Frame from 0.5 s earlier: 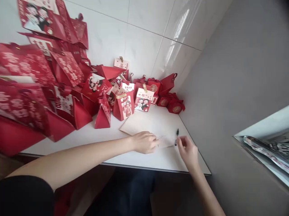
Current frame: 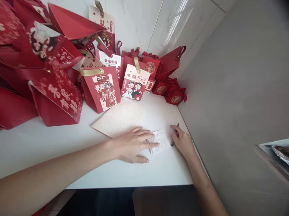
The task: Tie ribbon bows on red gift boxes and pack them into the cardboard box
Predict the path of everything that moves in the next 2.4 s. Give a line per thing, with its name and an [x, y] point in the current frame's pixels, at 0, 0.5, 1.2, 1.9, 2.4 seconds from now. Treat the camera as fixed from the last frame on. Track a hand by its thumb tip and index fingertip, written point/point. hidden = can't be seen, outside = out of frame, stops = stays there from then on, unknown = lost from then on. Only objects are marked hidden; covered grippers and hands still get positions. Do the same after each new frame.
small white paper slip: [159, 142] [156, 147] [154, 150] stops
right hand: [175, 134]/[171, 128] [193, 126]/[173, 126] [157, 132]/[164, 139] stops

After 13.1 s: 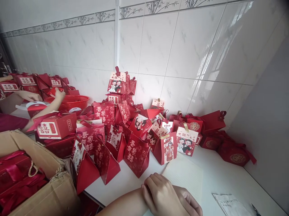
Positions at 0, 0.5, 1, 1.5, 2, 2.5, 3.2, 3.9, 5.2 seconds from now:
red bride-and-groom gift box with gold ribbon: [166, 149] [166, 149] [166, 149] [168, 148] [180, 155] [187, 166] [190, 167] [187, 167] [187, 166]
right hand: [145, 184]/[146, 191] [146, 183]/[146, 192] [167, 150]/[166, 151] [169, 137]/[164, 136] [185, 140]/[186, 143] [195, 150]/[192, 154] [195, 151]/[192, 149] [193, 153]/[191, 149] [193, 153]/[193, 154]

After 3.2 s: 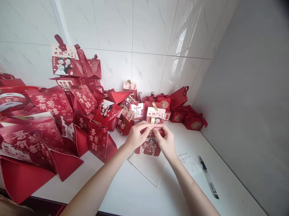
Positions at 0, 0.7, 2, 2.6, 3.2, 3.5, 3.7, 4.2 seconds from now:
left hand: [150, 127]/[156, 128] [146, 133]/[155, 124] [148, 131]/[154, 124] [147, 131]/[154, 125] [148, 131]/[146, 117] [148, 131]/[145, 119] [148, 130]/[145, 121] [148, 130]/[147, 128]

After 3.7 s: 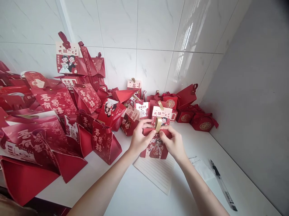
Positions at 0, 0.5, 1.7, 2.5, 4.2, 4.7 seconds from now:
red bride-and-groom gift box with gold ribbon: [155, 146] [156, 145] [155, 146] [157, 143] [118, 134] [118, 134]
left hand: [155, 130]/[152, 121] [155, 130]/[154, 127] [156, 131]/[155, 133] [149, 131]/[149, 126] [158, 140]/[155, 141] [159, 154]/[158, 146]
right hand: [161, 131]/[159, 131] [161, 131]/[160, 132] [161, 131]/[160, 133] [167, 132]/[173, 122] [143, 134]/[142, 128] [201, 123]/[204, 118]

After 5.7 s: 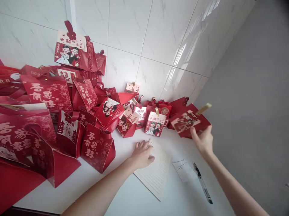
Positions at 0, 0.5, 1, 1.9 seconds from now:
red bride-and-groom gift box with gold ribbon: [190, 122] [201, 142] stops
red floral gift box with calligraphy: [98, 148] [98, 148] [162, 126] [187, 136]
right hand: [191, 128]/[197, 126] [162, 144]/[167, 145] [167, 136]/[167, 135] [117, 150]/[122, 143]

